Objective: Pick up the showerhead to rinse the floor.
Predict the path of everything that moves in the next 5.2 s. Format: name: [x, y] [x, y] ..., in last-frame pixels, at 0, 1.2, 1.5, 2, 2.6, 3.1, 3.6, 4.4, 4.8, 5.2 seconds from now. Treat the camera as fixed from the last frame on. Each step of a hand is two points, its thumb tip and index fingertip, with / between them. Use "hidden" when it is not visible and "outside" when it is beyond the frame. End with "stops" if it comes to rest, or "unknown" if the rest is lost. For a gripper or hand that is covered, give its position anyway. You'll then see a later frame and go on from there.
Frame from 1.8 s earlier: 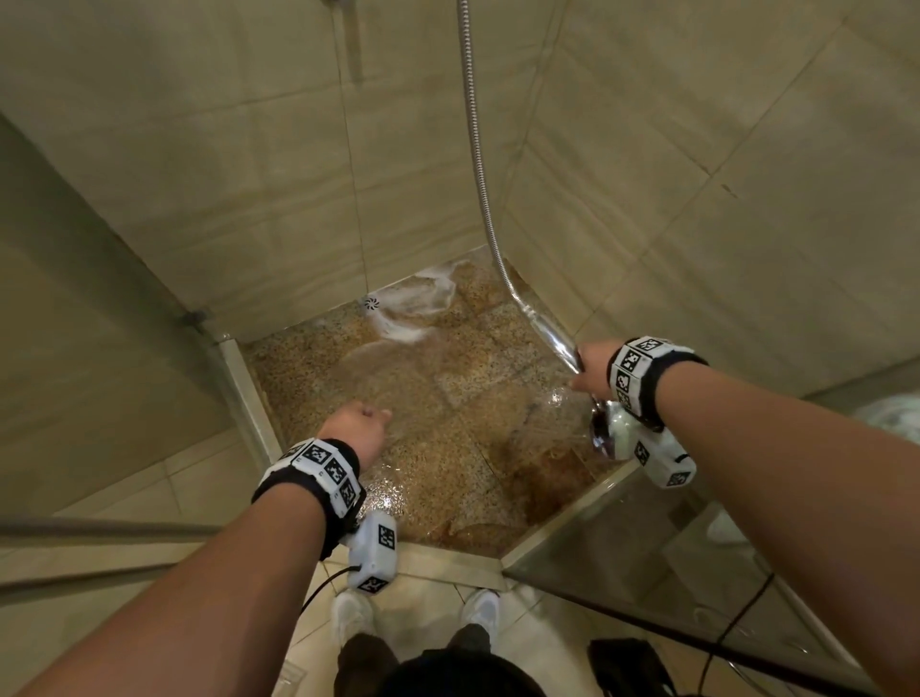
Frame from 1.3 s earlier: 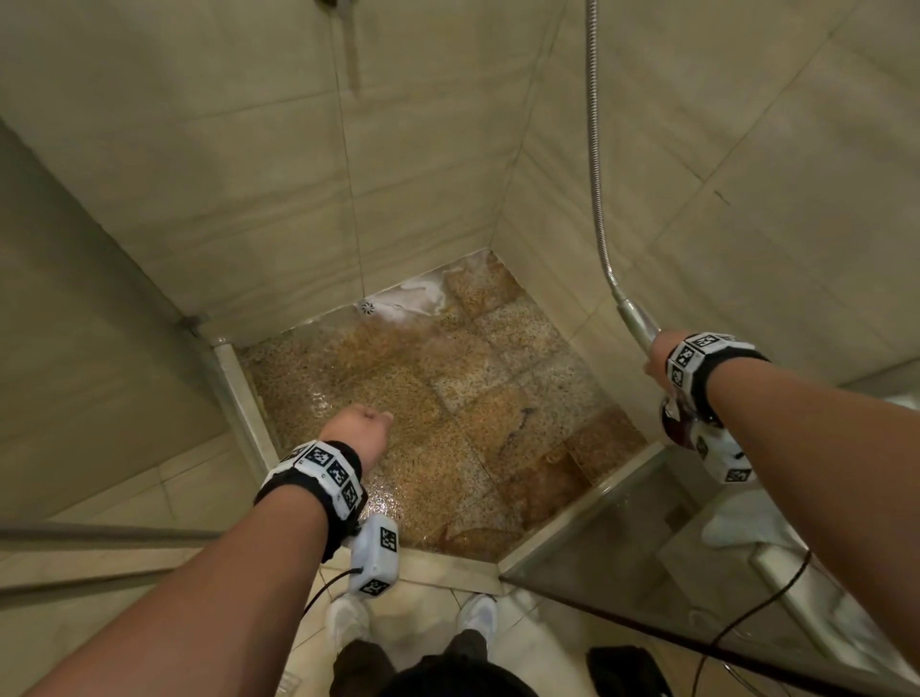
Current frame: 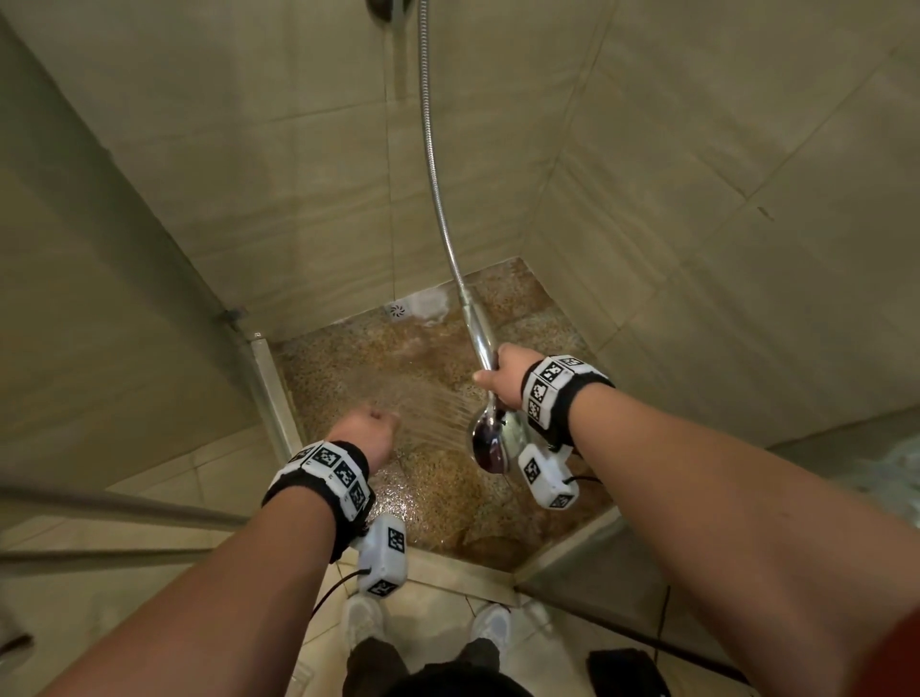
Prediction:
chrome handheld showerhead with hose: [487, 374] [610, 362] [643, 376] [718, 351] [698, 366] [635, 375] [641, 396] [707, 447] [730, 459] [732, 403]
left hand: [395, 411]/[386, 425] [601, 365]/[613, 332] [623, 392]/[641, 360] [628, 376]/[623, 354] [602, 365]/[607, 357] [554, 365]/[560, 354] [565, 368]/[579, 356] [624, 404]/[651, 395] [641, 409]/[676, 402] [625, 382]/[648, 340]
right hand: [475, 372]/[495, 368] [637, 380]/[624, 363] [672, 398]/[654, 374] [671, 378]/[656, 351] [645, 382]/[638, 353] [594, 389]/[589, 357] [598, 398]/[595, 370] [663, 442]/[663, 409] [687, 447]/[689, 415] [764, 454]/[762, 416]

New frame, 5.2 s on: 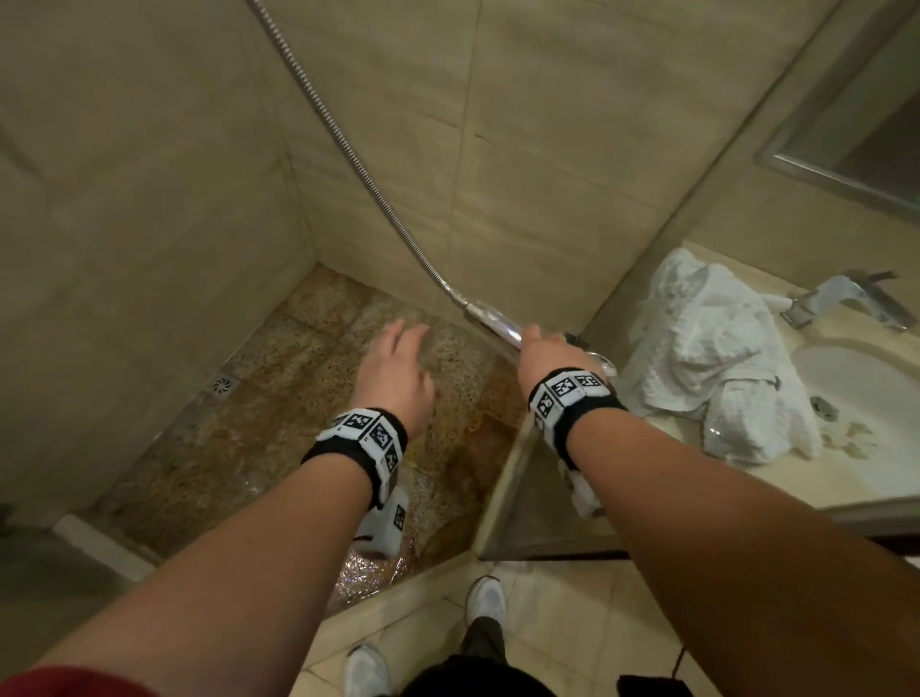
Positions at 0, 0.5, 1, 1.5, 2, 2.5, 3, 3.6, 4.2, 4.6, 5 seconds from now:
chrome handheld showerhead with hose: [512, 333] [527, 290] [535, 289] [540, 296] [521, 330] [484, 365] [434, 413] [319, 505] [263, 553] [231, 564] [157, 521]
left hand: [419, 369]/[418, 319] [346, 422]/[340, 393] [321, 440]/[319, 416] [328, 454]/[328, 444] [301, 485]/[308, 483] [313, 556]/[309, 543] [223, 660]/[212, 628] outside/[150, 694] outside outside outside/[81, 685]
right hand: [552, 364]/[539, 330] [562, 306]/[552, 288] [579, 301]/[569, 293] [584, 323]/[575, 307] [560, 355]/[554, 345] [516, 385]/[506, 368] [457, 420]/[454, 400] [335, 535]/[339, 502] [269, 563]/[281, 543] [232, 580]/[252, 552] [158, 539]/[181, 506]

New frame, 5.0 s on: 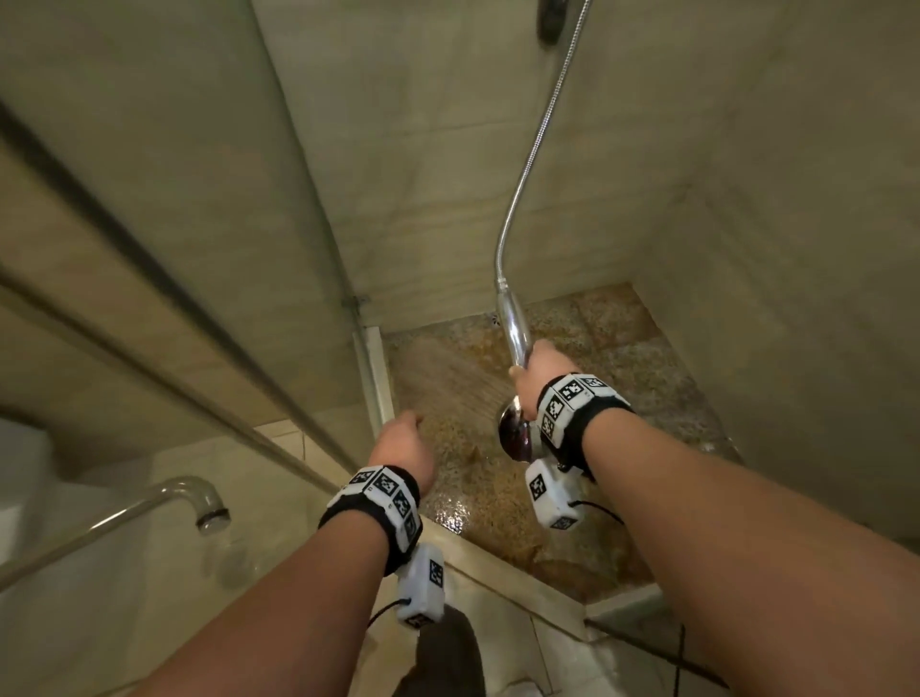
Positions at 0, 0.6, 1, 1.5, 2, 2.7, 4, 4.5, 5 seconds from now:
chrome handheld showerhead with hose: [519, 356] [473, 286] [480, 282] [553, 282] [582, 282] [677, 277] [790, 341] [791, 371] [803, 373]
left hand: [416, 433]/[418, 409] [415, 391]/[410, 376] [412, 394]/[408, 377] [441, 380]/[436, 365] [458, 364]/[453, 354] [636, 266]/[627, 239] [738, 349]/[735, 330] [733, 362]/[749, 349] [731, 349]/[767, 326]
right hand: [515, 366]/[533, 360] [470, 293]/[482, 295] [476, 288]/[491, 286] [549, 291]/[561, 289] [578, 291]/[592, 290] [719, 309]/[700, 291] [856, 311]/[822, 359] [884, 325]/[812, 374] [893, 352]/[807, 387]

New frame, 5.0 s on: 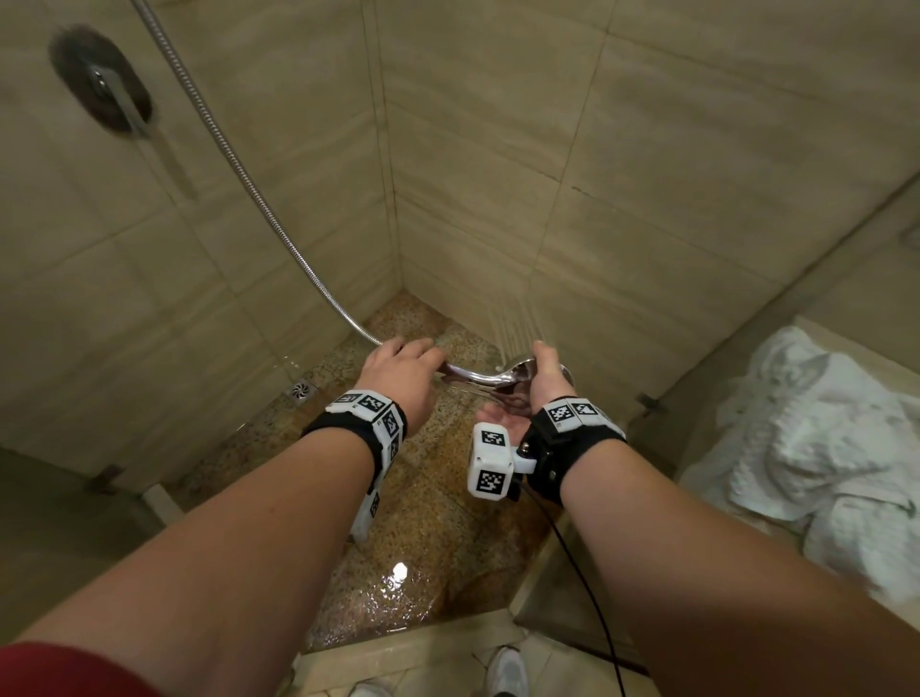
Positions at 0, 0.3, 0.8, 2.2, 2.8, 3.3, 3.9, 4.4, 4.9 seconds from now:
chrome handheld showerhead with hose: [489, 379] [506, 382] [542, 399] [540, 330] [527, 352] [494, 379] [408, 411] [281, 422] [335, 385]
left hand: [430, 387]/[449, 347] [418, 398]/[475, 339] [453, 405]/[523, 354] [488, 351]/[497, 335] [493, 368]/[495, 351] [452, 389]/[457, 374] [354, 418]/[371, 391] [230, 428]/[233, 408] [245, 423]/[250, 383]
right hand: [529, 336]/[498, 390] [559, 350]/[523, 396] [610, 395]/[571, 426] [570, 354]/[582, 275] [569, 391]/[567, 344] [523, 422]/[520, 364] [427, 459]/[434, 419] [300, 477]/[315, 429] [359, 436]/[370, 382]

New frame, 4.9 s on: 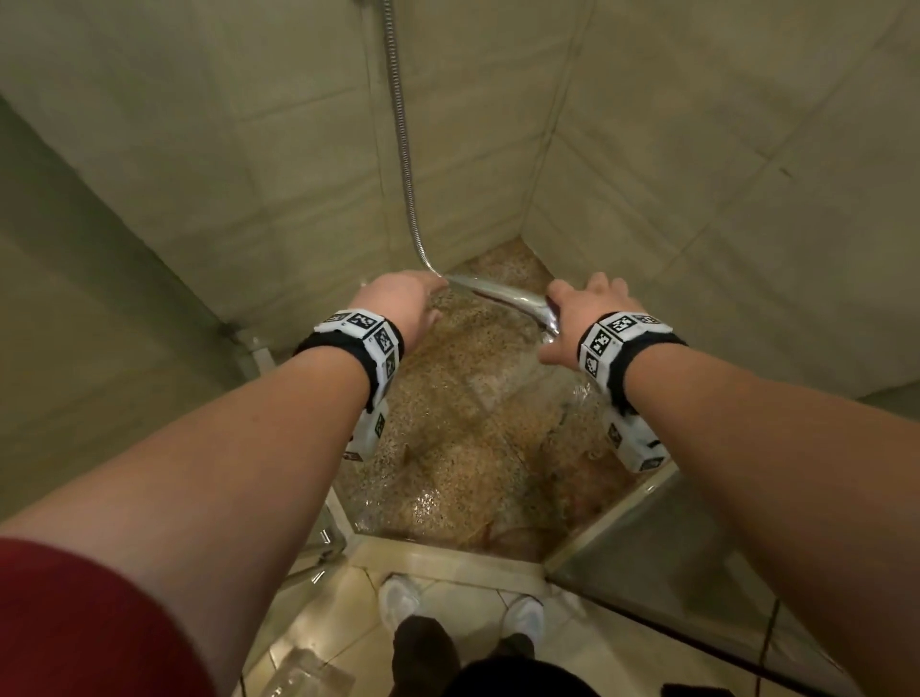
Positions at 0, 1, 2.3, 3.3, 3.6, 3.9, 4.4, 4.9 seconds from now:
chrome handheld showerhead with hose: [525, 300] [465, 285] [515, 255] [578, 180] [569, 190] [483, 200] [412, 271] [507, 327]
left hand: [437, 309]/[446, 274] [369, 331]/[368, 302] [354, 335]/[343, 309] [386, 312]/[373, 287] [379, 313]/[365, 290] [350, 336]/[336, 327] [330, 336]/[314, 339] [381, 337]/[364, 338]
right hand: [538, 355]/[557, 308] [469, 345]/[492, 308] [516, 314]/[546, 279] [599, 240]/[623, 194] [585, 253]/[606, 214] [488, 272]/[509, 233] [430, 337]/[443, 291] [527, 378]/[530, 333]

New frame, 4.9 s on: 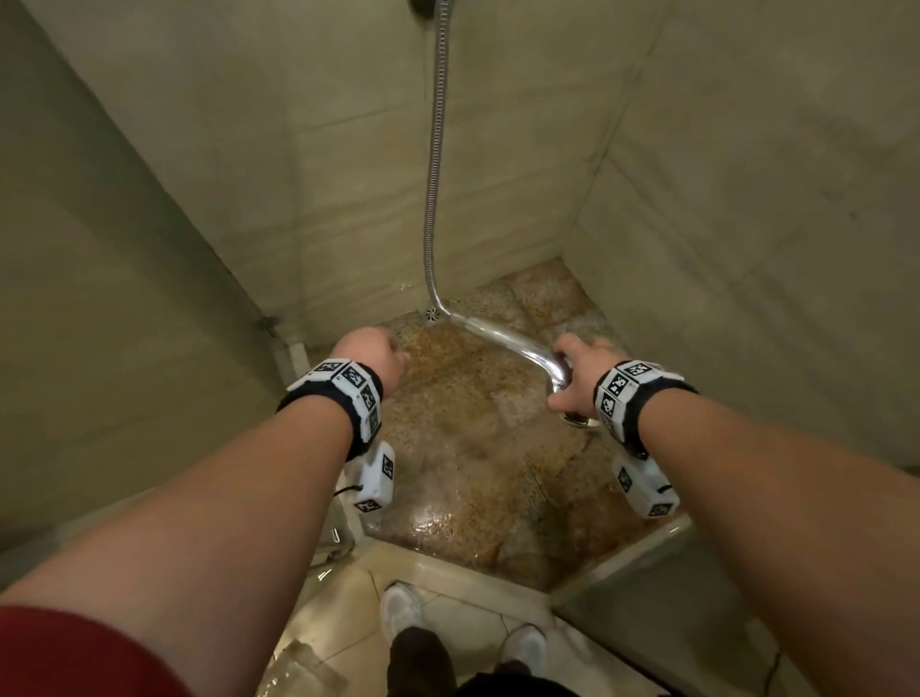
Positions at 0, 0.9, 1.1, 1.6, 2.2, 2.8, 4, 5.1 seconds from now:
chrome handheld showerhead with hose: [535, 352] [749, 335] [750, 354] [617, 377] [518, 283] [509, 227] [523, 138] outside
left hand: [409, 351]/[392, 349] [473, 359]/[454, 358] [483, 362]/[467, 355] [441, 370]/[425, 363] [374, 351]/[362, 343] [455, 242]/[449, 184] [501, 183]/[487, 172] outside
right hand: [550, 407]/[558, 361] [777, 393]/[793, 346] [762, 406]/[781, 379] [609, 429]/[632, 404] [531, 353]/[554, 309] [555, 293]/[558, 229] [568, 150]/[585, 44] outside

